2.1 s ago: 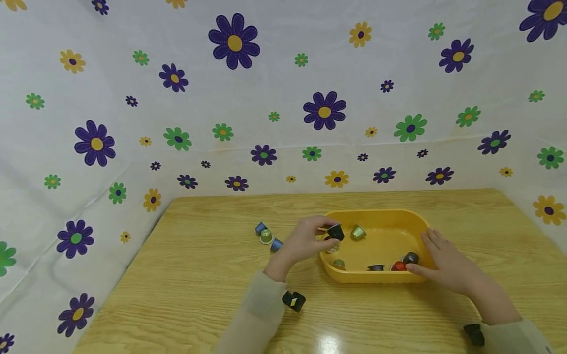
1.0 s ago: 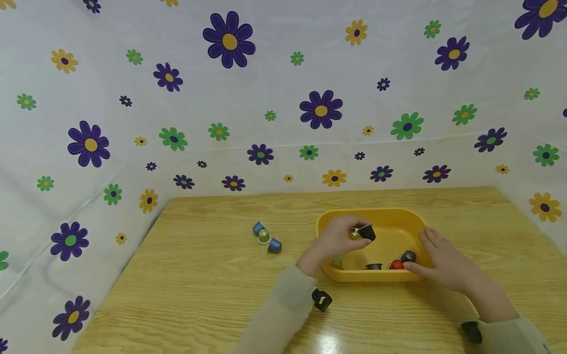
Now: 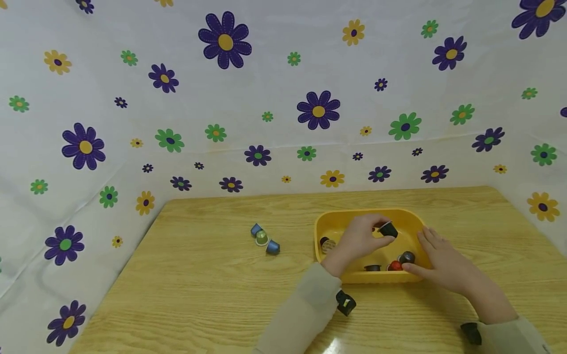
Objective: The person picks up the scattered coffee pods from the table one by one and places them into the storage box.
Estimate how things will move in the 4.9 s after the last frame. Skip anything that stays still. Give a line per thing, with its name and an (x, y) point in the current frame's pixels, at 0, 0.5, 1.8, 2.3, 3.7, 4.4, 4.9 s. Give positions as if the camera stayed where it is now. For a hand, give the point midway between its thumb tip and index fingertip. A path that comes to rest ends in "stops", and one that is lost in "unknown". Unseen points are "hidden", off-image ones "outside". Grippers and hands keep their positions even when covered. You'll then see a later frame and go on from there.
black coffee pod: (389, 230) (390, 229) (388, 227) (383, 253) stops
left hand: (378, 228) (379, 228) (377, 226) (377, 226) (338, 213) (309, 220) (291, 223)

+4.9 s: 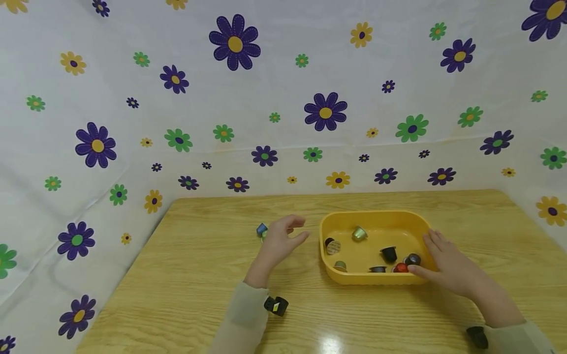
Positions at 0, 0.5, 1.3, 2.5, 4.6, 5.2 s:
left hand: (297, 224) (283, 224) (271, 232) (270, 236) (281, 251) (281, 248)

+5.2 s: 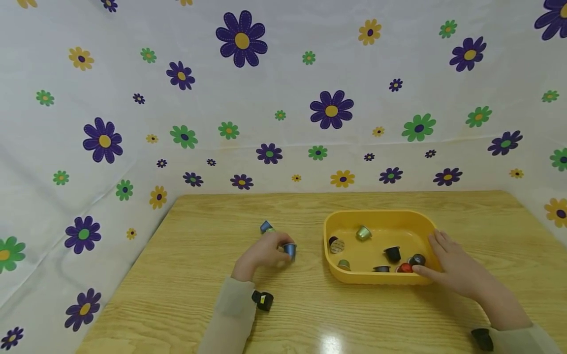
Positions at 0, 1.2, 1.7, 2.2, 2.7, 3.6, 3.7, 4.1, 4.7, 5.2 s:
blue coffee pod: (290, 250) (291, 234) (292, 234) (294, 234) (305, 233) (357, 224) (366, 223) (389, 220) (412, 217) (418, 216)
left hand: (284, 246) (285, 232) (285, 233) (288, 233) (298, 231) (347, 223) (356, 222) (378, 220) (401, 216) (405, 215)

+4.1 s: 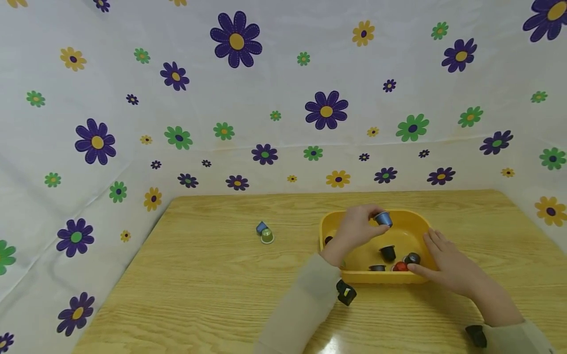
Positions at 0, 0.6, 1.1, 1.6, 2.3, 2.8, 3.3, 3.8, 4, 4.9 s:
blue coffee pod: (384, 219) (406, 216) (412, 215) (401, 243) stops
left hand: (373, 219) (395, 215) (400, 214) (399, 215) (376, 218) (335, 216) (296, 220) (269, 220) (265, 219) (261, 220)

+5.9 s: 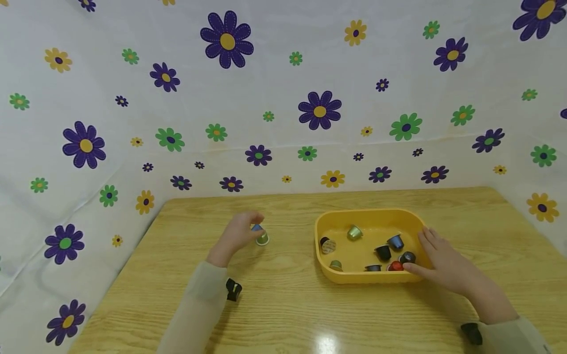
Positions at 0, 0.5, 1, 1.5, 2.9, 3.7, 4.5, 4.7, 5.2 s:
light green coffee pod: (262, 239) (262, 239) (262, 239) (262, 239) (264, 241) (272, 232) (302, 226) (309, 226) (334, 224)
left hand: (258, 222) (260, 226) (259, 228) (258, 229) (258, 236) (267, 228) (294, 221) (301, 220) (324, 219)

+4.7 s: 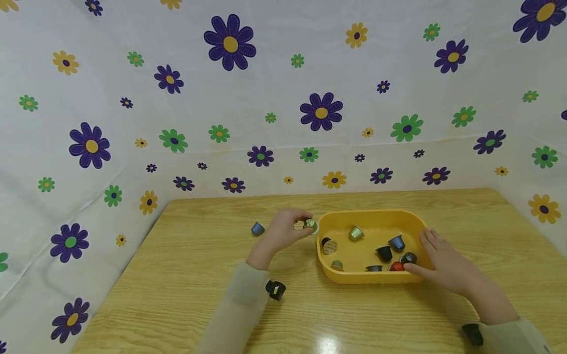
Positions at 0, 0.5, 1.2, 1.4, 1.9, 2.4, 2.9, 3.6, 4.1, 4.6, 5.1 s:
light green coffee pod: (311, 226) (335, 224) (360, 227) (363, 229) (358, 244) stops
left hand: (303, 221) (325, 219) (349, 223) (352, 224) (352, 226) (346, 224) (315, 216) (268, 217) (250, 219) stops

